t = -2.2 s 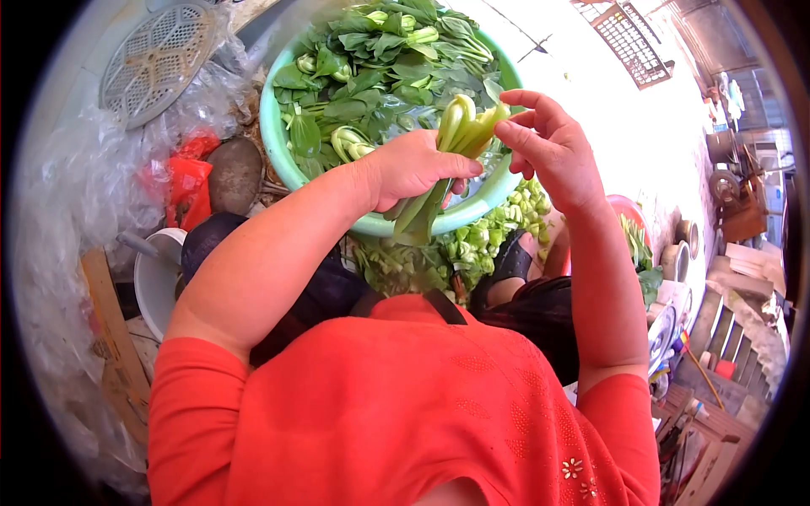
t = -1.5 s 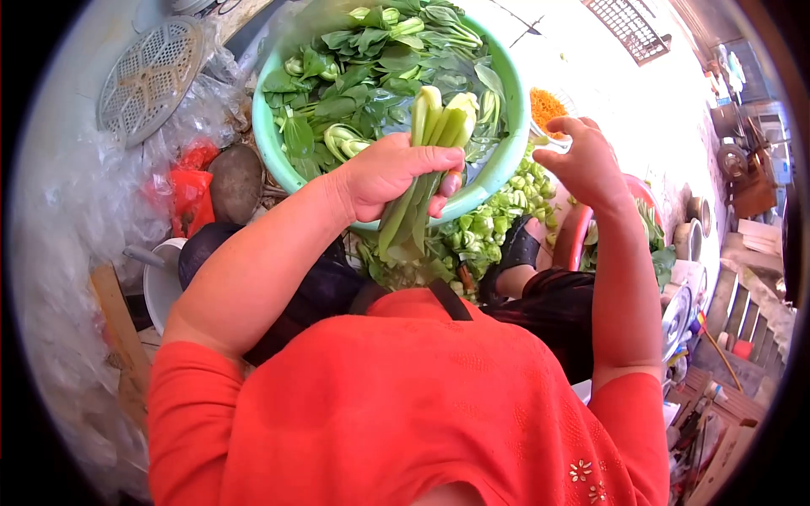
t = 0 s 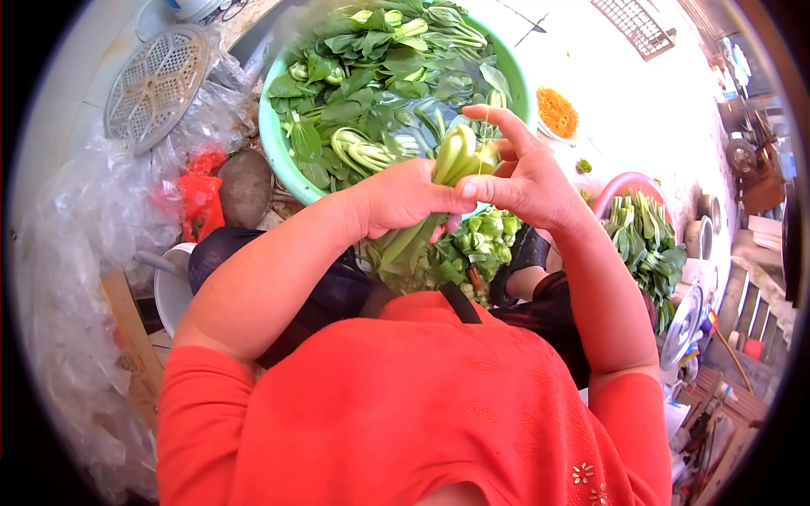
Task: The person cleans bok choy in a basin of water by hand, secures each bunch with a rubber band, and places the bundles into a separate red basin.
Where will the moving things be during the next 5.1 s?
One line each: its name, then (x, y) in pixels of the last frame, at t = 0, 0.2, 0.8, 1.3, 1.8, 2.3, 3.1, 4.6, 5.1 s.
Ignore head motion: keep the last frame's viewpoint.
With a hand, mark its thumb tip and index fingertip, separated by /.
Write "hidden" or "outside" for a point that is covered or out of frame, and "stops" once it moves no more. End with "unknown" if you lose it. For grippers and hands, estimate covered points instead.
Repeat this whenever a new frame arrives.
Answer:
bok choy bunch with thick pale stalks: (440, 190) (441, 219) (424, 144) (424, 124) (455, 166) (450, 186) (427, 215) (395, 191) (395, 188)
banded bok choy bundle: hidden hidden hidden hidden hidden hidden hidden (641, 320) (659, 329)
thin orange rubber band: (461, 158) (456, 209) (465, 160) (483, 115) (486, 159) (483, 173) hidden hidden hidden
left hand: (475, 192)/(470, 200) (458, 249)/(449, 245) (451, 155)/(450, 142) (458, 130)/(457, 121) (465, 188)/(462, 145) (455, 208)/(454, 173) (438, 216)/(436, 193) (408, 198)/(403, 182) (409, 192)/(403, 179)
right hand: (459, 190)/(472, 116) (453, 245)/(460, 180) (474, 177)/(480, 191) (568, 110)/(499, 109) (520, 139)/(497, 150) (501, 157)/(493, 163) (462, 203)/(463, 202) (636, 306)/(642, 306) (679, 324)/(675, 315)

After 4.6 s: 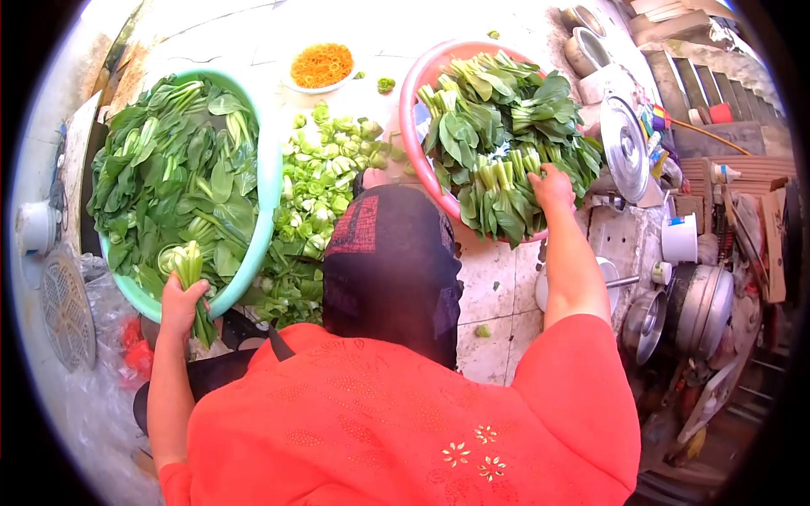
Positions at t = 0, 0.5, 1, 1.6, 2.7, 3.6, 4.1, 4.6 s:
bok choy bunch with thick pale stalks: (192, 285) (186, 286) (192, 282) (202, 285) (207, 283) (198, 276) (141, 248) (205, 207)
banded bok choy bundle: (554, 183) (577, 182) (565, 187) (524, 192) hidden hidden hidden hidden
left hand: (202, 282)/(196, 271) (196, 280)/(191, 270) (203, 279)/(198, 265) (208, 283)/(203, 263) (213, 283)/(207, 259) (202, 274)/(197, 253) (107, 269)/(107, 253) (148, 265)/(139, 229)
right hand: (535, 175)/(546, 168) (598, 160)/(587, 153) (559, 167)/(562, 163) (500, 190)/(517, 188) (464, 118)/(472, 112) (513, 101)/(497, 103) (379, 105)/(384, 97) (145, 253)/(154, 255)

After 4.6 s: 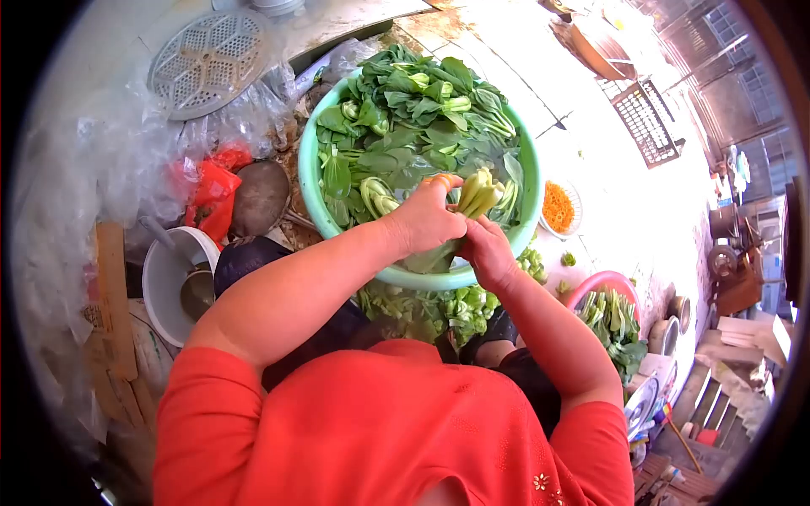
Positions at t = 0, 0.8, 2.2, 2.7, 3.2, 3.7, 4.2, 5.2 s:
bok choy bunch with thick pale stalks: (461, 215) (438, 102) stops
bok choy bunch with long broad leaves: hidden (418, 183) (413, 216) (424, 202) (414, 191) (403, 188) (394, 157) (403, 172)
left hand: (458, 222)/(456, 183) (411, 250)/(414, 236) (390, 280)/(401, 276) (385, 190)/(383, 171) (440, 198)/(442, 172) (438, 183)/(430, 180) (427, 154)/(416, 146) (422, 160)/(419, 157)
right hand: (464, 213)/(446, 212) (452, 122)/(444, 134) (414, 213)/(425, 205) (434, 195)/(435, 185) (446, 168)/(438, 160) (454, 152)/(449, 147) (453, 232)/(462, 230) (474, 183)/(473, 185)

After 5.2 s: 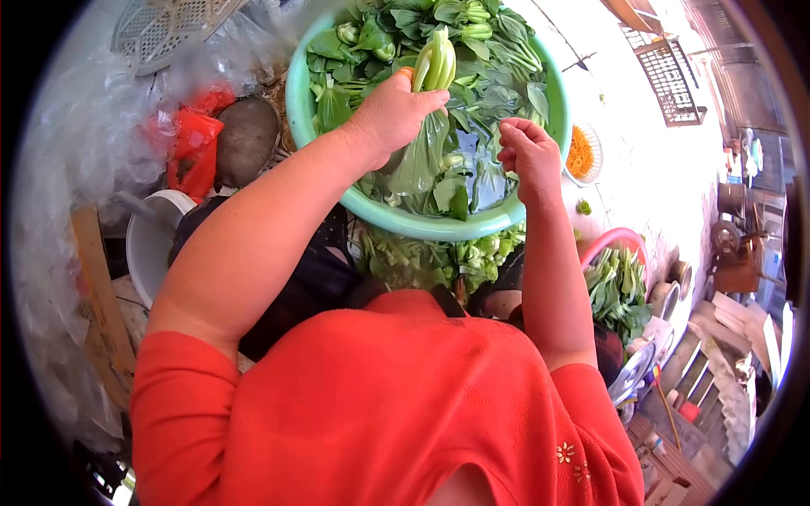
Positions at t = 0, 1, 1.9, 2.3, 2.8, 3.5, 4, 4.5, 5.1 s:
bok choy bunch with long broad leaves: (425, 111) (425, 130) (460, 167) (465, 158) (442, 158) (440, 168) (435, 156) (438, 206) (437, 153)
thin orange rubber band: hidden hidden hidden hidden (483, 161) (500, 161) (488, 152) (478, 209) (491, 172)
left hand: (446, 94)/(439, 89) (449, 106)/(443, 106) (486, 190)/(477, 165) (486, 184)/(476, 160) (482, 161)/(487, 162) (490, 174)/(490, 184) (477, 167)/(472, 165) (452, 241)/(457, 214) (482, 157)/(473, 154)
right hand: (505, 125)/(502, 126) (481, 150)/(484, 130) (479, 126)/(485, 130) (485, 113)/(500, 120) (494, 161)/(483, 152) (527, 169)/(515, 167) (512, 178)/(491, 152) (472, 227)/(483, 194) (515, 193)/(514, 205)

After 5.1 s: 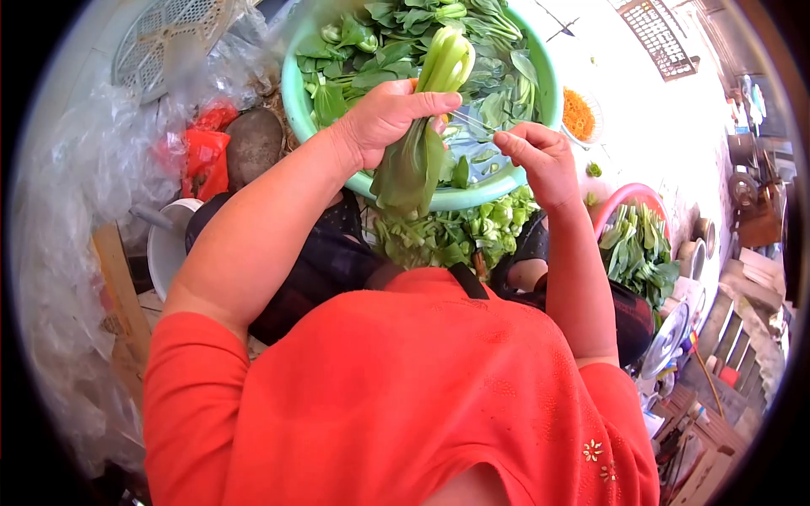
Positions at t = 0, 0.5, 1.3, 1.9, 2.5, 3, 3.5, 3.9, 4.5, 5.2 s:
bok choy bunch with long broad leaves: (425, 120) (460, 131) (440, 182) (437, 143) (476, 141) (449, 13) stops
small bok choy head with wide leaves: hidden hidden hidden hidden hidden (430, 127) (439, 143) (441, 143) (442, 136) (436, 140)
thin orange rubber band: (473, 121) (493, 127) (466, 170) (452, 139) hidden hidden hidden hidden hidden hidden
left hand: (455, 102)/(450, 105) (478, 142)/(458, 111) (445, 193)/(441, 170) (439, 163)/(437, 125) (436, 130)/(429, 97) (421, 176)/(425, 157) (411, 228)/(413, 225) (409, 240)/(407, 242) (413, 226)/(416, 225) unknown
right hand: (499, 136)/(503, 151) (569, 99)/(486, 102) (475, 154)/(474, 154) (469, 153)/(466, 148) (480, 136)/(478, 136) (478, 4)/(475, 17) (455, 144)/(459, 135) (467, 142)/(463, 130) (459, 134)/(464, 124) (452, 145)/(455, 133)

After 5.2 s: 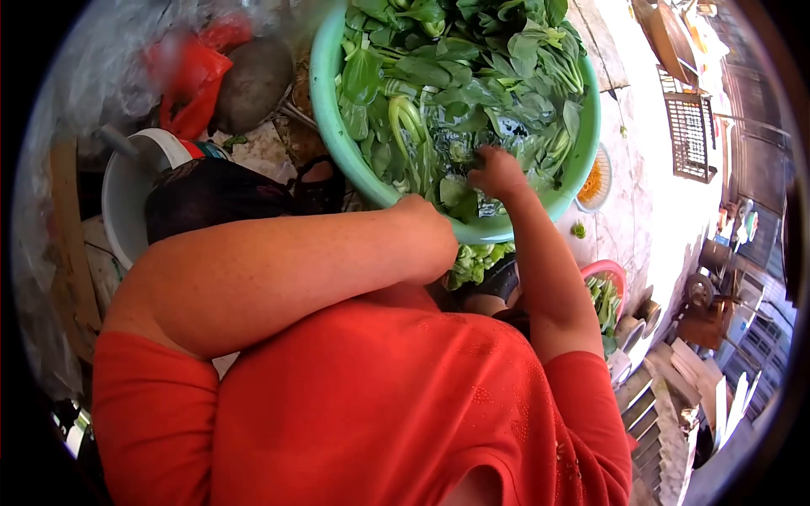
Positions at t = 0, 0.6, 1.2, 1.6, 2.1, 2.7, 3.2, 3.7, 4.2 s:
small bok choy head with wide leaves: (466, 170) (476, 161) (535, 186) (533, 213) (517, 212) (517, 278) (542, 267) (506, 152) (455, 90)
right hand: (472, 172)/(479, 159) (482, 163)/(486, 150) (551, 174)/(541, 161) (539, 188)/(531, 177) (541, 199)/(528, 182) (550, 195)/(548, 160) (558, 150)/(553, 110) (453, 144)/(452, 138) (431, 135)/(434, 134)

